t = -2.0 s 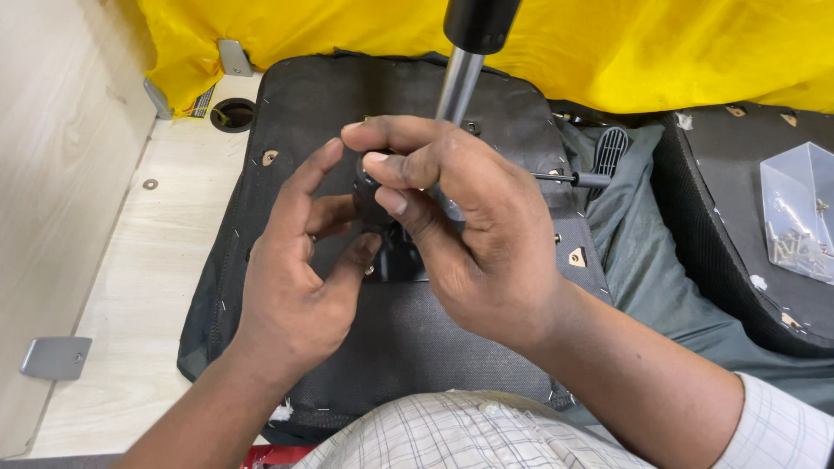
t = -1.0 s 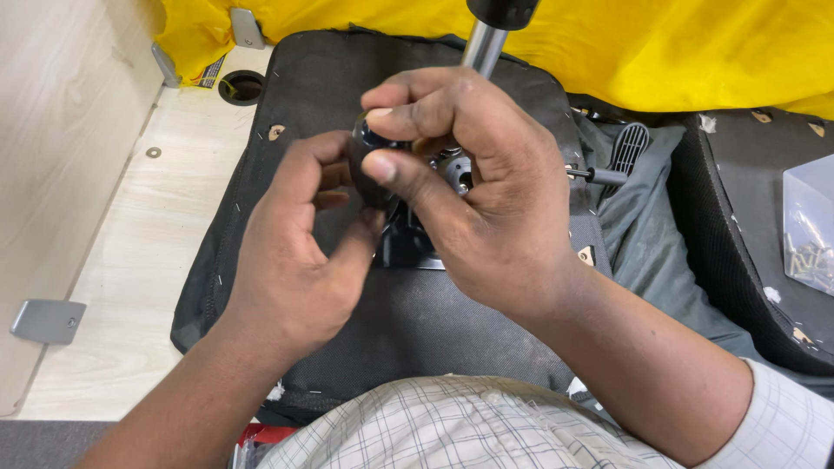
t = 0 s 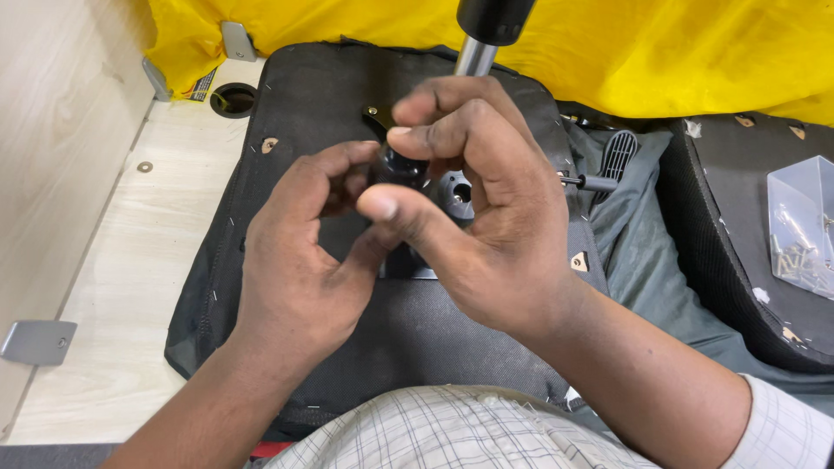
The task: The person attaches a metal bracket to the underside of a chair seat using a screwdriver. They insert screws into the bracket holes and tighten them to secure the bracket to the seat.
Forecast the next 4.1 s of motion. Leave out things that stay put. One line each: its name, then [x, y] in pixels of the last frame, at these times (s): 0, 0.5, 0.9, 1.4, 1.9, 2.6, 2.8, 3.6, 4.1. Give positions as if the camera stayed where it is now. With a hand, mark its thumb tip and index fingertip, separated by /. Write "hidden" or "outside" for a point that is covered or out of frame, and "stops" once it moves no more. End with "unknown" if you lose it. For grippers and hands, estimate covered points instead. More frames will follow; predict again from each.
black-handled screwdriver: [395, 186] [381, 195] [391, 186] [395, 187] [373, 188] [385, 190] [376, 202] [391, 203] [392, 199]
left hand: [404, 223]/[372, 145] [405, 236]/[346, 152] [401, 232]/[352, 136] [393, 233]/[348, 144] [380, 219]/[365, 154] [377, 228]/[355, 168] [367, 245]/[367, 167] [379, 233]/[369, 159] [393, 239]/[364, 157]
right hand: [380, 200]/[402, 153] [381, 189]/[392, 150] [367, 203]/[414, 157] [375, 199]/[390, 160] [395, 184]/[394, 160] [380, 209]/[404, 165] [372, 209]/[401, 182] [408, 186]/[407, 165] [385, 200]/[421, 173]

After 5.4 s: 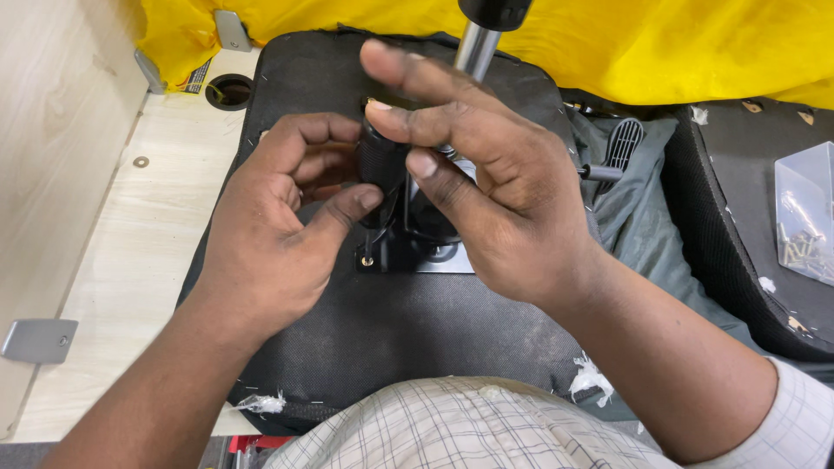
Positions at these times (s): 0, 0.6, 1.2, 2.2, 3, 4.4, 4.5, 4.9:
black-handled screwdriver: [379, 176] [391, 184] [376, 187] [378, 185] [359, 174] [404, 212] [404, 213] [383, 177]
left hand: [383, 200]/[363, 139] [362, 198]/[363, 149] [393, 226]/[373, 151] [392, 219]/[379, 164] [353, 287]/[354, 238] [380, 254]/[374, 250] [380, 254]/[374, 252] [380, 251]/[366, 253]
right hand: [406, 162]/[375, 121] [391, 187]/[426, 142] [396, 168]/[415, 147] [389, 173]/[391, 138] [357, 188]/[338, 117] [415, 196]/[476, 191] [418, 199]/[475, 199] [347, 142]/[356, 107]

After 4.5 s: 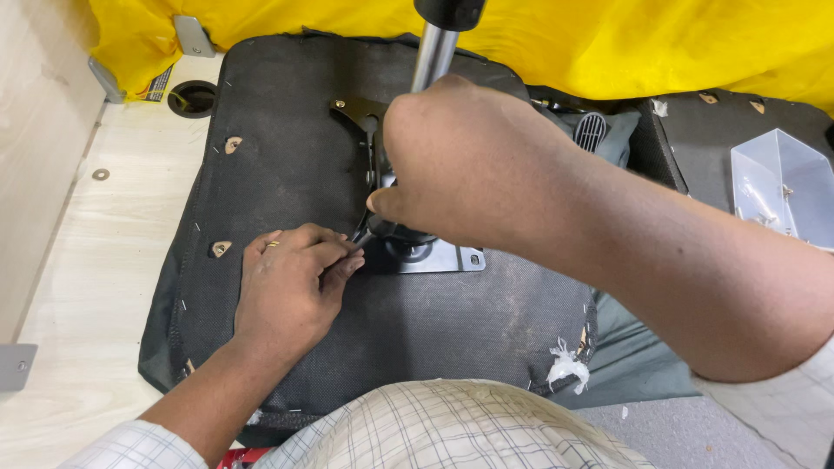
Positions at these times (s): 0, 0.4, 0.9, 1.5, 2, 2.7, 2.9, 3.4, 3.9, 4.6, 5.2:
black-handled screwdriver: [380, 219] [358, 184] [360, 194] [384, 185] [604, 293] hidden hidden hidden [716, 302] [746, 304] [674, 360]
long metal screw: hidden hidden hidden hidden [536, 225] [536, 225] [536, 225] [544, 268] [708, 212] hidden hidden
left hand: [359, 260]/[353, 259] [359, 257]/[345, 259] [358, 259]/[348, 259] [359, 257]/[349, 254] [369, 192]/[360, 155] [378, 280]/[363, 233] [424, 312]/[415, 265] [558, 312]/[562, 286] [720, 287]/[706, 248] [679, 280]/[667, 268] [392, 265]/[380, 243]
right hand: [393, 204]/[449, 202] [319, 151]/[326, 116] [336, 185]/[349, 123] [372, 164]/[393, 106] [657, 197]/[647, 202] [560, 289]/[585, 257] [563, 239]/[569, 209] [561, 276]/[568, 273] [724, 218]/[717, 226] [748, 221]/[732, 231] [628, 305]/[634, 295]

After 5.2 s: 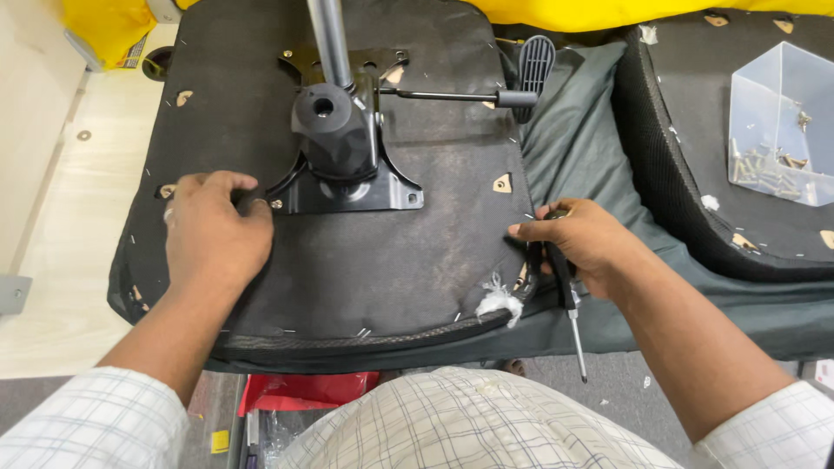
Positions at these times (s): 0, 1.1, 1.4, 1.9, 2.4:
black-handled screwdriver: [564, 284] [544, 353] [569, 324] [583, 268] [573, 254]
black chair seat with metal bracket and gas lift: [332, 172] [315, 179] [316, 183] [326, 200] [337, 210]
left hand: [259, 205]/[249, 186] [181, 179]/[151, 225] [179, 203]/[178, 246] [193, 262]/[216, 276] [241, 304]/[272, 304]
right hand: [513, 231]/[529, 222] [496, 264]/[503, 284] [522, 228]/[524, 247] [575, 169]/[575, 186] [584, 155]/[578, 169]

